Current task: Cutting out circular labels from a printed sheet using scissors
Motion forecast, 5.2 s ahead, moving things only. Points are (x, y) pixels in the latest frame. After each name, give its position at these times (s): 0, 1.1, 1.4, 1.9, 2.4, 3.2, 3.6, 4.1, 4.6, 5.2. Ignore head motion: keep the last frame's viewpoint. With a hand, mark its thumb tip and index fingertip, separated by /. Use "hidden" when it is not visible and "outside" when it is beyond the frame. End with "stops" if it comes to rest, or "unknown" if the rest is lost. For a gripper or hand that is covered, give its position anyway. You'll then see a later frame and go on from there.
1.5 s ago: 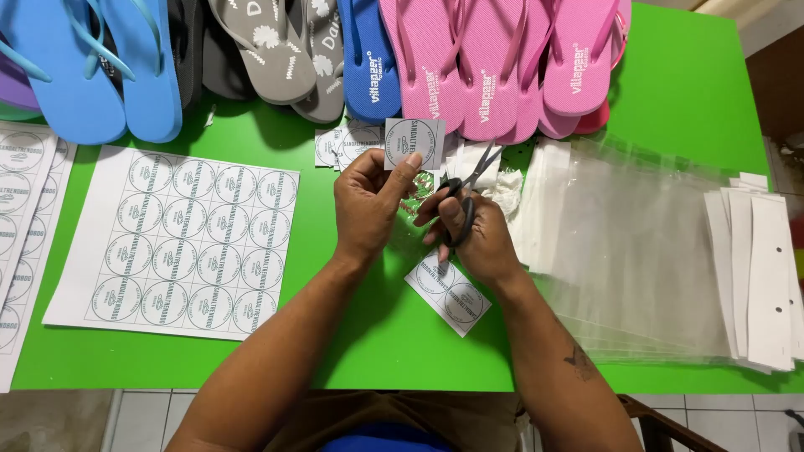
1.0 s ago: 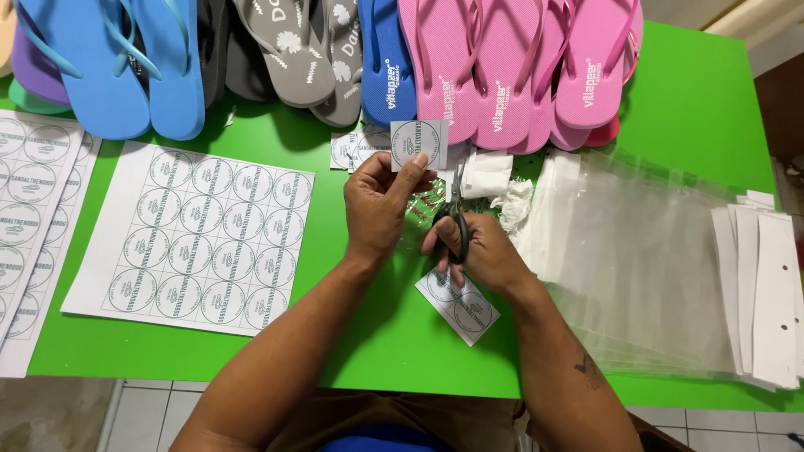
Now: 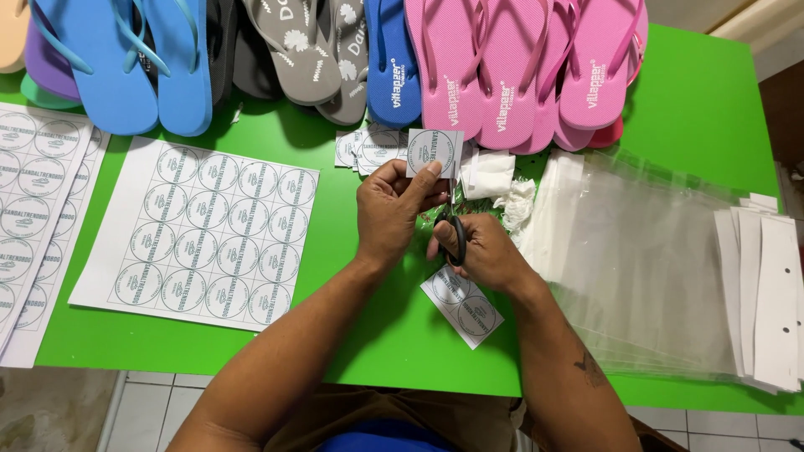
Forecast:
single square paper label: (435, 153) (432, 153) (430, 152) (430, 151) (423, 156) (427, 162) (427, 162) (427, 162) (424, 167) (426, 170)

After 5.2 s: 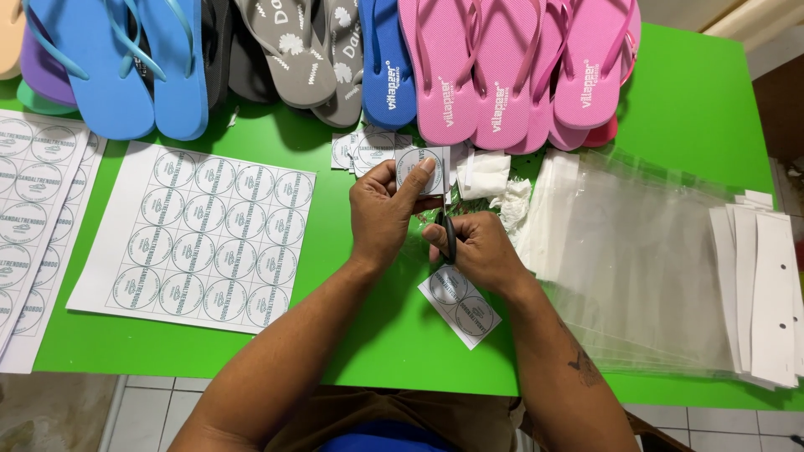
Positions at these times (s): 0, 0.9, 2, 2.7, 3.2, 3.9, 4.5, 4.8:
black-handled scissors: (446, 218) (443, 219) (447, 218) (447, 218) (446, 218) (449, 217) (449, 216) (492, 185)
right hand: (419, 223)/(428, 259) (416, 226)/(426, 261) (420, 223)/(430, 259) (420, 224)/(430, 259) (418, 224)/(429, 260) (422, 223)/(431, 257) (423, 221)/(434, 256) (484, 180)/(453, 203)

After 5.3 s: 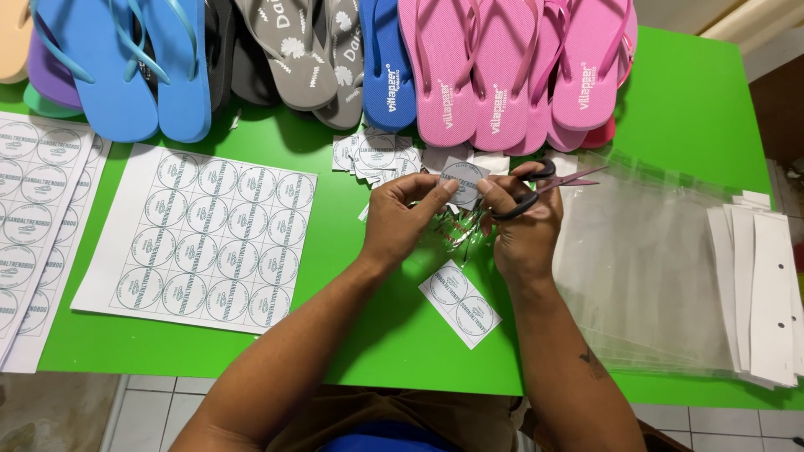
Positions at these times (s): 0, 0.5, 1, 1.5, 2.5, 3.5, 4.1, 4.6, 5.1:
black-handled scissors: (543, 186) (551, 186) (551, 186) (552, 186) (557, 187) (544, 182) (538, 183) (474, 195) (446, 223)
single square paper label: (464, 183) (468, 179) (398, 173) (398, 174) (398, 174) hidden hidden hidden hidden
paper strip with two circular labels: (460, 304) (460, 304) (460, 304) (460, 304) (464, 301) (453, 169) (443, 173) (403, 151) (395, 152)
left hand: (457, 184)/(453, 183) (455, 189)/(449, 191) (382, 153)/(379, 168) (370, 146)/(349, 162) (464, 299)/(471, 277) (451, 172)/(439, 170) (473, 190)/(456, 207) (436, 158)/(431, 184) (429, 158)/(429, 165)
right hand: (484, 179)/(515, 173) (493, 175)/(525, 171) (496, 171)/(522, 169) (495, 170)/(521, 170) (505, 166)/(526, 168) (489, 177)/(518, 168) (482, 180)/(510, 172) (473, 196)/(432, 224) (429, 223)/(426, 263)

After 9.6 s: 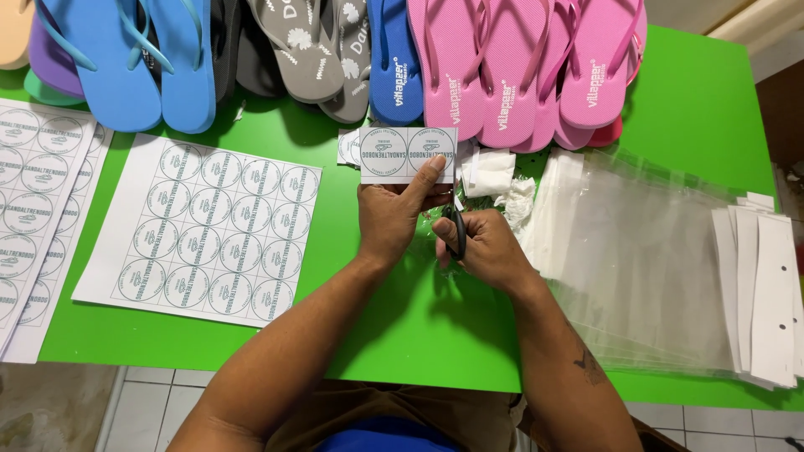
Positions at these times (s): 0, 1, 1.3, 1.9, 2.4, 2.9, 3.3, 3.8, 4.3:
black-handled scissors: (456, 213) (459, 212) (460, 211) (460, 211) (464, 208) (464, 208) (467, 207) stops
paper strip with two circular labels: (408, 156) (413, 159) (414, 160) (414, 159) (419, 162) (418, 161) (422, 164) stops
left hand: (444, 160)/(437, 158) (449, 163)/(440, 158) (447, 162)/(437, 158) (447, 161)/(439, 162) (452, 169)/(441, 164) (454, 165)/(444, 160) (455, 172)/(443, 165) (454, 173)/(441, 167) (456, 176)/(446, 172)
right hand: (433, 217)/(437, 257) (434, 214)/(440, 254) (438, 215)/(441, 255) (437, 214)/(441, 255) (440, 211)/(444, 251) (441, 210)/(445, 252) (444, 209)/(447, 250) (444, 208)/(446, 248) (449, 203)/(448, 242)

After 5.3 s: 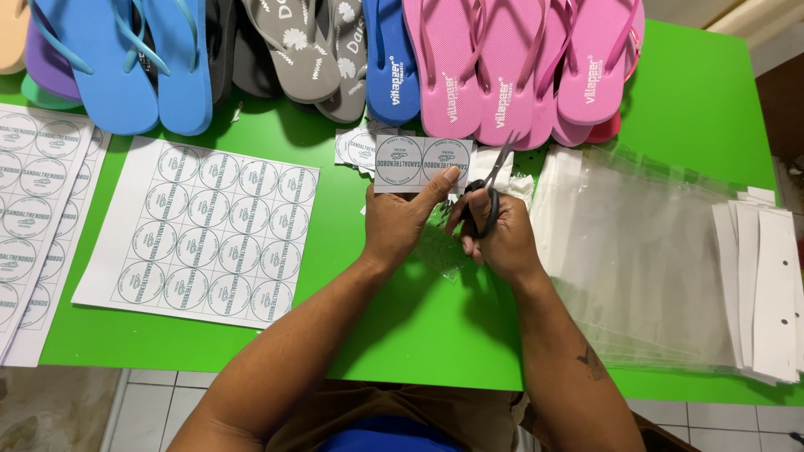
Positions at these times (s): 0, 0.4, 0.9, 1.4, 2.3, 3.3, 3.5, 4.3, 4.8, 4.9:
black-handled scissors: (487, 188) (520, 191) (534, 182) (445, 227) (443, 225) (448, 220) stops
paper strip with two circular labels: (423, 164) (433, 170) (453, 151) (429, 137) (432, 141) (449, 153) stops
left hand: (453, 174)/(442, 174) (467, 176)/(455, 179) (439, 158)/(433, 167) (418, 146)/(415, 158) (419, 150)/(415, 164) (439, 162)/(431, 178) stops
right hand: (474, 185)/(453, 220) (466, 193)/(472, 191) (510, 166)/(492, 189) (436, 229)/(435, 277) (429, 230)/(431, 272) (432, 221)/(428, 257) stops

